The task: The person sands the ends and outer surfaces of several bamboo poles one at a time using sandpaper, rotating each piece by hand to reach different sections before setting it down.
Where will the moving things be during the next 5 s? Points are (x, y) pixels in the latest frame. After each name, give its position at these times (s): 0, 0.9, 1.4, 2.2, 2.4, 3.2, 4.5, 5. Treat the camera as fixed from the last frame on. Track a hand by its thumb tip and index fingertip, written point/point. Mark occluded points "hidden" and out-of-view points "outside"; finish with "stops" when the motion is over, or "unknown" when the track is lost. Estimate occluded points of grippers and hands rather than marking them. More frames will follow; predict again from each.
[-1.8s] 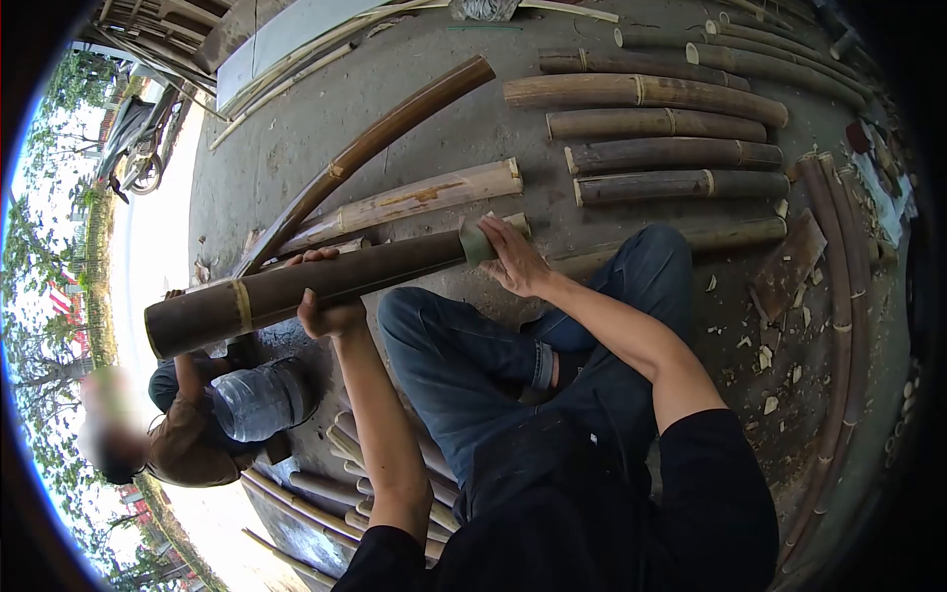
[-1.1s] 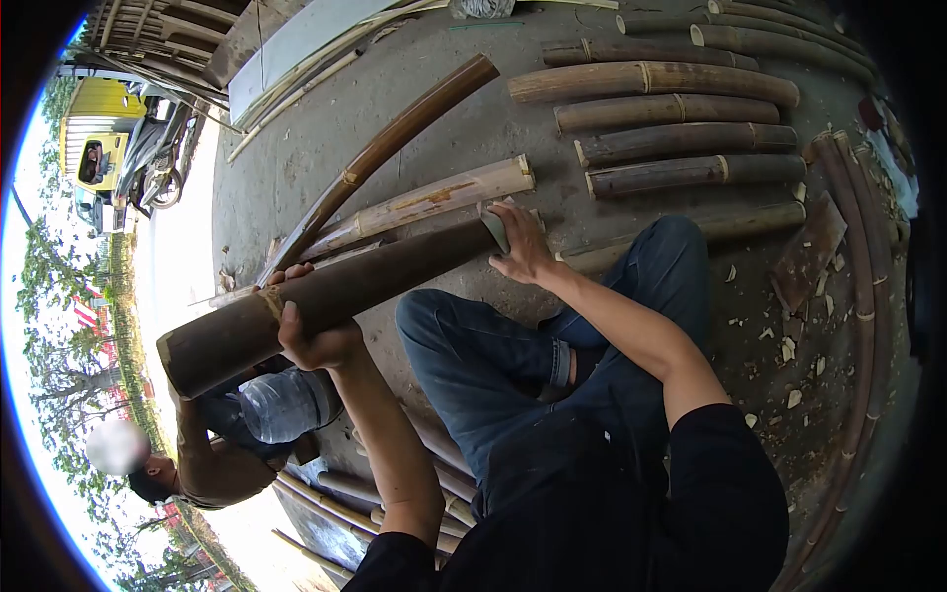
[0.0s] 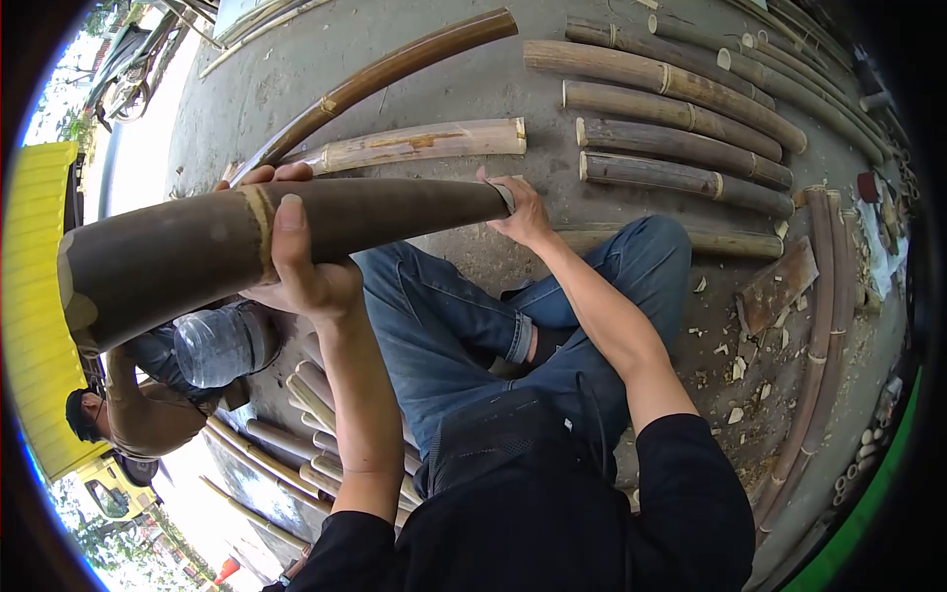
dark brown bamboo pole: (333, 219) (228, 232) (408, 314) (246, 442) (253, 438) (318, 333) (370, 461) (372, 464)
reddish sandpaper sheet: (505, 197) (561, 235) (618, 278) (596, 264) (596, 250) (526, 226) (537, 217) (536, 218)
left hand: (283, 208)/(220, 174) (358, 260)/(188, 183) (500, 231)/(437, 179) (373, 263)/(348, 254) (372, 262)/(347, 255) (310, 260)/(301, 258) (357, 426)/(328, 435) (347, 417)/(309, 421)
right hand: (484, 215)/(488, 178) (488, 321)/(483, 204) (651, 259)/(634, 229) (615, 287)/(618, 240) (606, 258)/(606, 232) (502, 268)/(507, 220) (538, 231)/(547, 229) (535, 230)/(545, 227)

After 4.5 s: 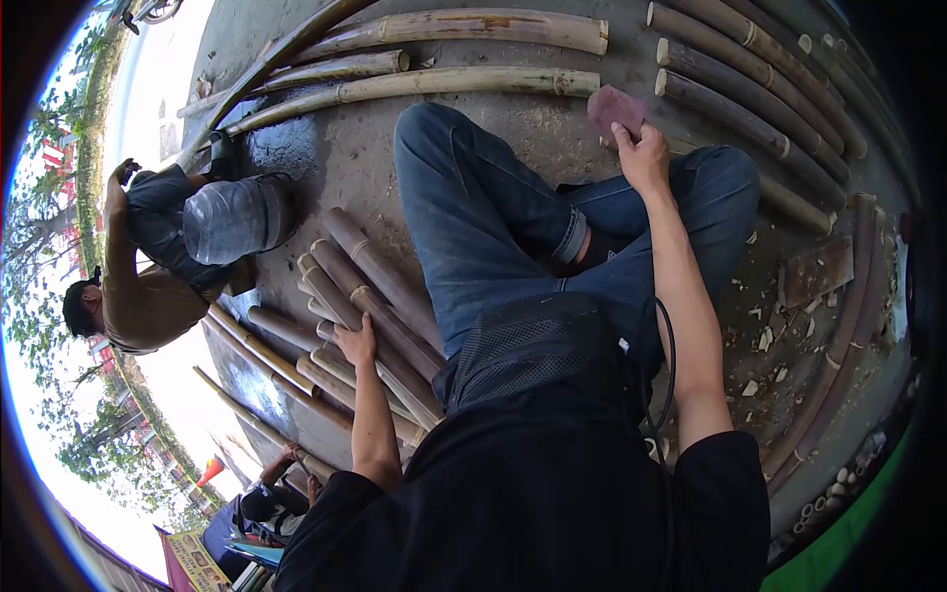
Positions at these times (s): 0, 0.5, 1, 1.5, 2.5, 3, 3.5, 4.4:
dark brown bamboo pole: (377, 355) (380, 358) (376, 339) (394, 377) (394, 377) (394, 377) (394, 377) hidden
reddish sandpaper sheet: (616, 111) (614, 111) (648, 98) (744, 105) (779, 157) (755, 135) (736, 120) (560, 66)
green bamboo pole: (767, 189) (767, 189) (767, 189) (767, 189) (729, 37) (452, 93) outside outside
left hand: (369, 314)/(335, 322) (360, 302)/(318, 303) (350, 272)/(312, 267) (619, 130)/(607, 94) outside (125, 222)/(103, 64) unknown
right hand: (615, 123)/(622, 126) (613, 122)/(621, 124) (650, 105)/(657, 102) (753, 101)/(758, 97) (796, 168)/(801, 146) (772, 138)/(767, 115) (743, 123)/(745, 107) (551, 81)/(553, 33)

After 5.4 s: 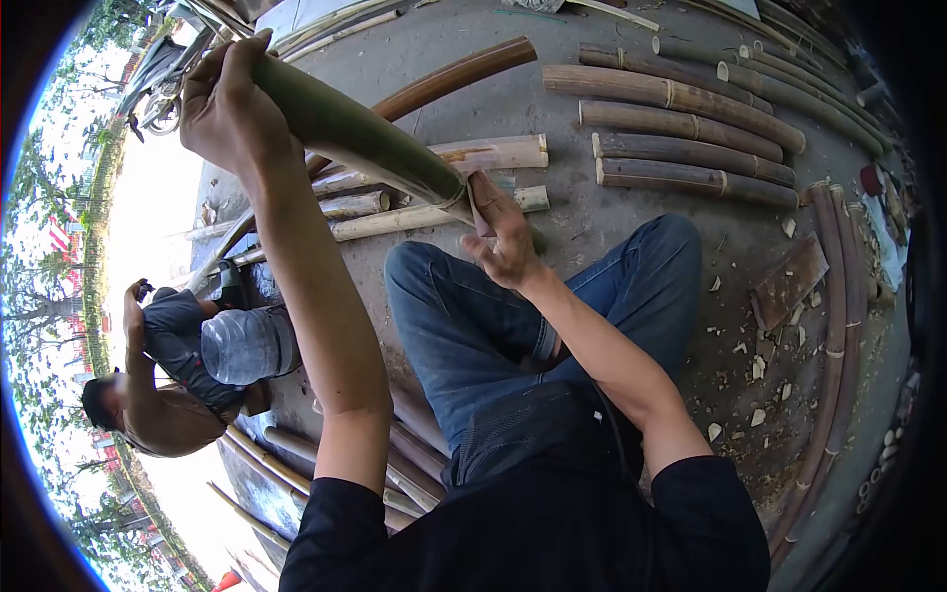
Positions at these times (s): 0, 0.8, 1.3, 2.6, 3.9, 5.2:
reddish sandpaper sheet: (478, 207) (354, 89) hidden hidden (348, 76) (481, 186)
green bamboo pole: (392, 158) (482, 169) (442, 141) (451, 157) (339, 67) (410, 109)
left hand: (249, 43)/(243, 47) outside outside outside outside outside
right hand: (463, 235)/(471, 171) (354, 126)/(356, 44) outside (355, 78)/outside (344, 25)/(356, 55) (469, 179)/(467, 141)

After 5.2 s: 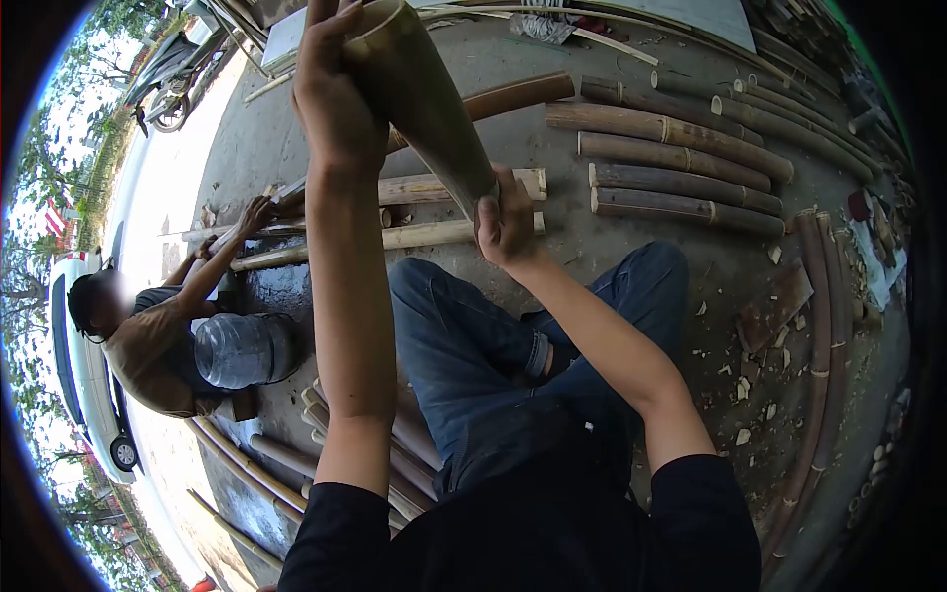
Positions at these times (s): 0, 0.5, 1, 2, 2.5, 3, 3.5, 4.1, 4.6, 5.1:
reddish sandpaper sheet: (490, 207) (457, 159) (382, 58) (494, 217) (479, 188) (475, 196) hidden hidden (443, 86) (448, 87)
green bamboo pole: (444, 133) (397, 82) (483, 221) (445, 162) (434, 139) (421, 138) (378, 109) (414, 69) (422, 60) (414, 75)
left hand: (359, 3)/outside (340, 16)/outside (357, 29)/outside (337, 61)/outside (330, 15)/outside (409, 7)/(436, 8) outside outside unknown
right hand: (481, 200)/(479, 165) (401, 86)/(414, 73) (396, 18)/(396, 8) (492, 141)/(440, 164) (446, 209)/(452, 162) (429, 218)/(468, 158) (387, 62)/(384, 24) outside (445, 60)/(459, 21) (409, 111)/(435, 56)

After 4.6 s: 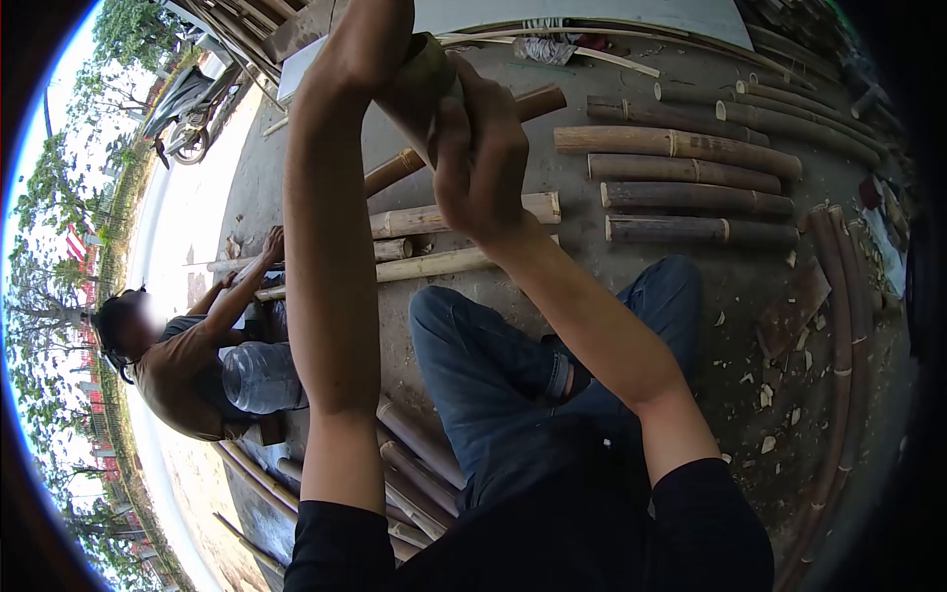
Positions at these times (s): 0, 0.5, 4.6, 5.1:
reddish sandpaper sheet: (441, 130) (447, 129) (444, 184) hidden
green bamboo pole: (417, 111) (413, 123) (392, 176) (380, 215)
left hand: outside outside outside/(380, 1) (439, 151)/(478, 15)
right hand: (440, 107)/(451, 66) (413, 155)/(433, 100) (414, 202)/(428, 155) (398, 102)/(385, 97)

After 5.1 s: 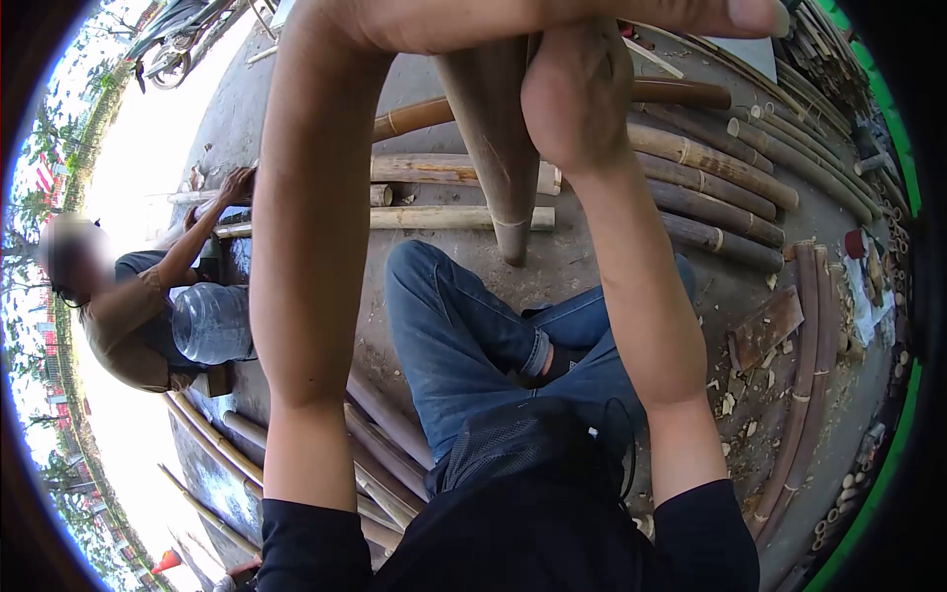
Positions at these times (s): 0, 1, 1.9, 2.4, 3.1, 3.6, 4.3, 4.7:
green bamboo pole: (496, 133) (563, 126) (532, 100) (598, 132) (558, 134) (562, 159) (545, 129) (536, 113)
left hand: (823, 118)/outside outside outside outside (779, 31)/outside (648, 71)/(664, 27) outside outside
right hand: (505, 8)/(465, 4) (540, 114)/(480, 140) (557, 114)/(495, 133) (516, 129)/(478, 154) (615, 52)/(519, 92) (559, 96)/(488, 129) outside (518, 173)/(530, 122)

